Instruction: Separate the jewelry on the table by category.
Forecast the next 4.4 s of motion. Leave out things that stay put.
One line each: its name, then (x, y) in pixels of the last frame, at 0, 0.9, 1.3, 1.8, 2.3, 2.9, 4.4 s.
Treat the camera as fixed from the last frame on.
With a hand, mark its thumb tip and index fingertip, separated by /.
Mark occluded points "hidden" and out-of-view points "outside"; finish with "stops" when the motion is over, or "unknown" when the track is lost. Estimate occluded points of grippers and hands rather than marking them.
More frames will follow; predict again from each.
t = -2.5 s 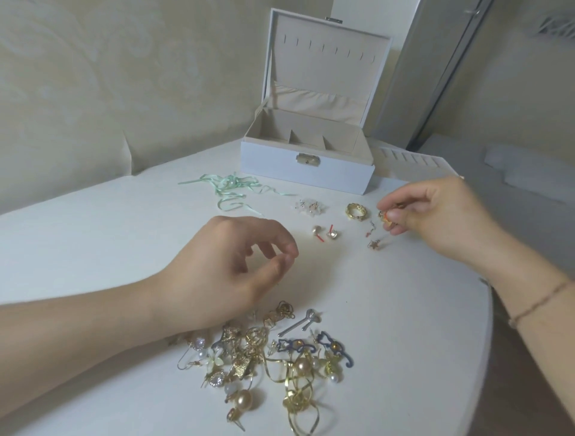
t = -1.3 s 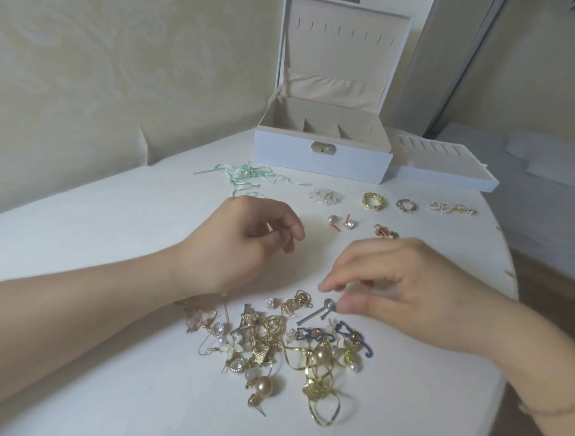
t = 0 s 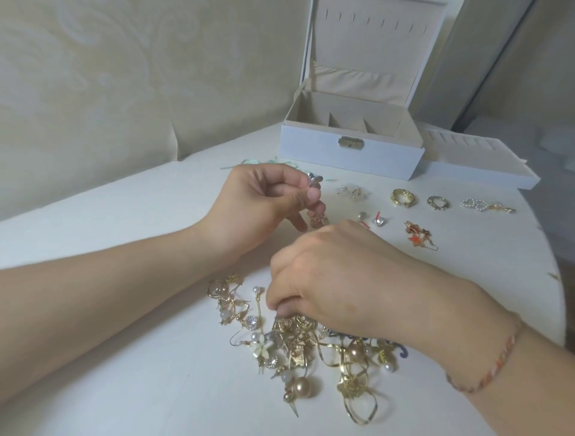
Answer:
silver bar earring: (314, 181) (346, 219) (337, 224) (372, 225) (457, 231) (460, 238) (465, 239)
silver bar earring: hidden (363, 213) (354, 234) (386, 230) (467, 234) (468, 224) (458, 229)
blue cat earring: (347, 332) (347, 332) (347, 332) (347, 332) (347, 332) (347, 332) (370, 282)
gold wire rose earrings: (317, 220) (333, 297) stops
left hand: (314, 195)/(312, 199) (345, 230)/(349, 235) (347, 238)/(345, 237) (362, 256)/(354, 229) (348, 267)/(356, 260) (353, 295)/(365, 287) (364, 275)/(358, 275)
right hand: (257, 296)/(258, 299) (389, 216)/(384, 218) (369, 233)/(365, 236) (383, 234)/(378, 222) (468, 237)/(463, 235) (460, 239)/(455, 220) (392, 349)/(381, 322)

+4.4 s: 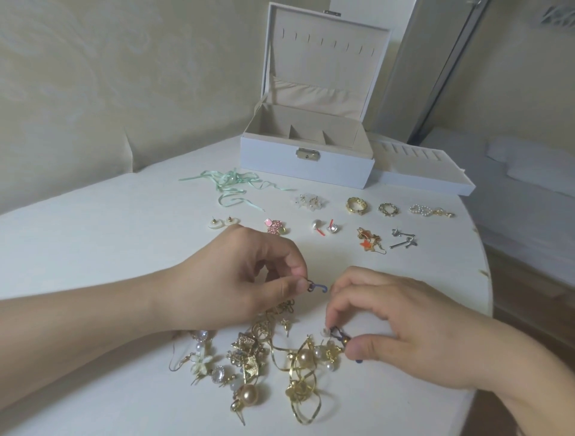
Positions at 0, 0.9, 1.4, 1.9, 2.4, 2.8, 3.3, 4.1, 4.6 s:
blue cat earring: (314, 287) (317, 284) (439, 226) (431, 236) (427, 238) stops
blue cat earring: (343, 339) (328, 278) (449, 226) (435, 237) stops
gold wire rose earrings: (285, 307) (285, 307) (285, 307) (285, 307) (285, 307) (282, 304) (300, 252) (272, 229) (271, 238)
left hand: (309, 281)/(305, 281) (321, 283)/(312, 284) (304, 290)/(310, 295) (286, 253)/(291, 262) (283, 237)/(279, 245) (282, 245)/(287, 256) (303, 258)/(300, 275) (274, 214)/(275, 241) (276, 218)/(279, 245)
right hand: (339, 349)/(329, 325) (323, 292)/(336, 281) (451, 220)/(457, 210) (435, 225)/(425, 225) (301, 290)/(287, 276) (283, 301)/(280, 298) (299, 240)/(294, 251) (312, 317)/(285, 321) (299, 342)/(259, 346)

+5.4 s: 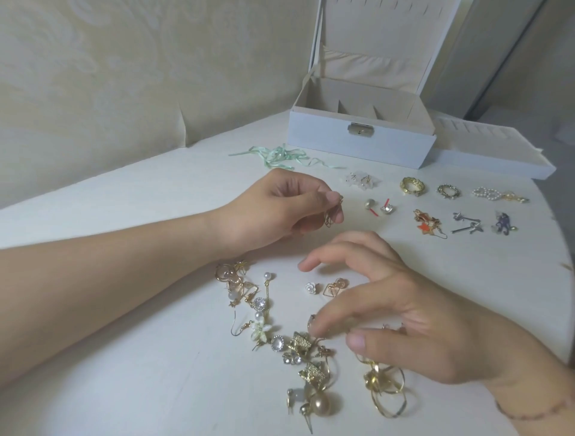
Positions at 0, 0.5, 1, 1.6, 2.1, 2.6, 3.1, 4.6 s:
gold wire rose earrings: (331, 215) (331, 216) (327, 199) (323, 203) (322, 203) (322, 203) (323, 203) (269, 220)
gold star earring with crystals: (299, 346) (299, 346) (299, 346) (297, 348) (298, 327) (304, 325) (316, 302) (316, 299)
small gold hoop earring: hidden (328, 345) (327, 318) stops
left hand: (342, 197)/(336, 223) (336, 197)/(335, 226) (329, 188)/(330, 214) (323, 185)/(324, 210) (321, 184)/(322, 208) (321, 185)/(322, 209) (321, 186)/(323, 210) (273, 202)/(254, 212)
right hand: (339, 330)/(306, 328) (323, 343)/(320, 338) (320, 312)/(314, 310) (301, 356)/(277, 347) (304, 317)/(289, 318) (301, 344)/(295, 323) (313, 281)/(316, 289) (382, 184)/(379, 176)

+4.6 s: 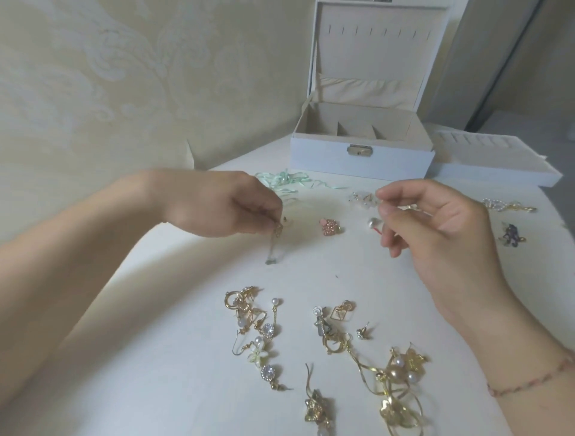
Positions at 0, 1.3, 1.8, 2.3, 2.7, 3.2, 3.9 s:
gold wire rose earrings: (273, 247) (263, 259) (262, 260) stops
round rhinestone earring: (269, 330) (269, 330) (265, 309) (262, 287) (269, 247) (319, 260) (323, 270)
round rhinestone earring: (269, 372) (269, 372) (269, 372) (269, 372) (304, 310) (343, 242) (331, 270)
left hand: (277, 229)/(259, 240) (268, 267)/(274, 260) unknown
right hand: (380, 206)/(377, 200) (344, 249)/(338, 247) (342, 248)/(340, 249) (298, 322)/(301, 328) (256, 403)/(276, 386) (335, 233)/(344, 240) (352, 269)/(337, 255)

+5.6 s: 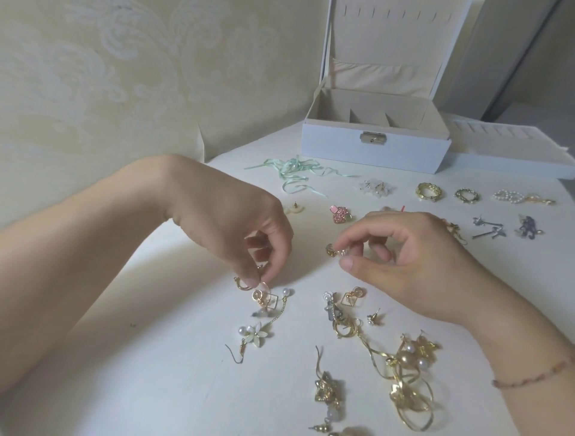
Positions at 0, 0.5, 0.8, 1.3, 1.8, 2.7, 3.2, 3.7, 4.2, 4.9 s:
wavy gold earring with gray bead: (263, 298) (295, 245) (302, 220) (311, 261) (298, 258) (295, 266) (301, 272) (320, 254) (388, 233) (382, 242)
wavy gold earring with gray bead: (333, 409) (333, 409) (333, 409) (333, 409) (333, 409) (344, 405) (339, 413) (342, 258) (411, 240) (399, 249)
left hand: (263, 285)/(268, 271) (272, 244)/(274, 243) (284, 222)/(288, 229) (291, 242)/(297, 253) (307, 252)/(306, 261) (300, 252)/(302, 262) (306, 257)/(311, 261) (320, 244)/(323, 247) (328, 247)/(342, 233) (332, 249)/(346, 242)
right hand: (337, 262)/(333, 255) (292, 319)/(284, 313) (337, 290)/(310, 288) (380, 344)/(364, 336) (314, 354)/(304, 344) (321, 369)/(325, 373) (333, 383)/(336, 385) (347, 246)/(348, 243) (403, 228)/(402, 223) (386, 247)/(389, 243)

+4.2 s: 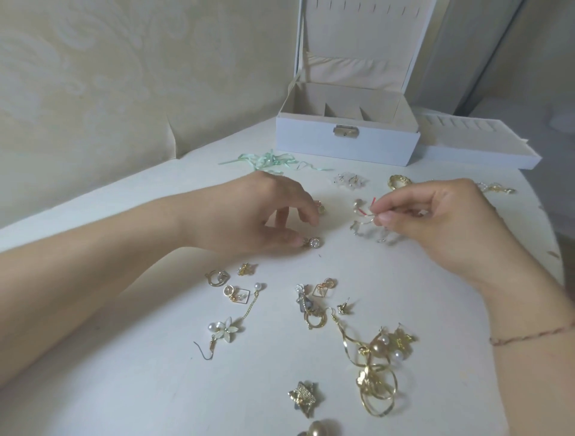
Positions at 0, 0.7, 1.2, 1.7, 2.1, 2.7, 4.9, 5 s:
wavy gold earring with gray bead: (361, 225) (356, 234) (351, 246) stops
wavy gold earring with gray bead: (382, 231) (373, 240) (367, 246) stops
small gold hoop earring: (315, 318) (315, 318) (315, 318) (297, 305) hidden hidden hidden hidden
long twisted gold earring: (356, 352) (356, 352) (356, 352) (356, 352) hidden hidden (394, 285) (393, 292)
long twisted gold earring: (378, 389) (378, 389) (378, 389) (378, 389) (378, 389) hidden (509, 306) (518, 307)
left hand: (300, 240)/(314, 226) (305, 243)/(319, 235) (297, 318)/(320, 300) (291, 315)/(306, 299) unknown
right hand: (372, 219)/(370, 214) (357, 238)/(359, 234) (362, 217)/(356, 216) (360, 210)/(359, 206) unknown

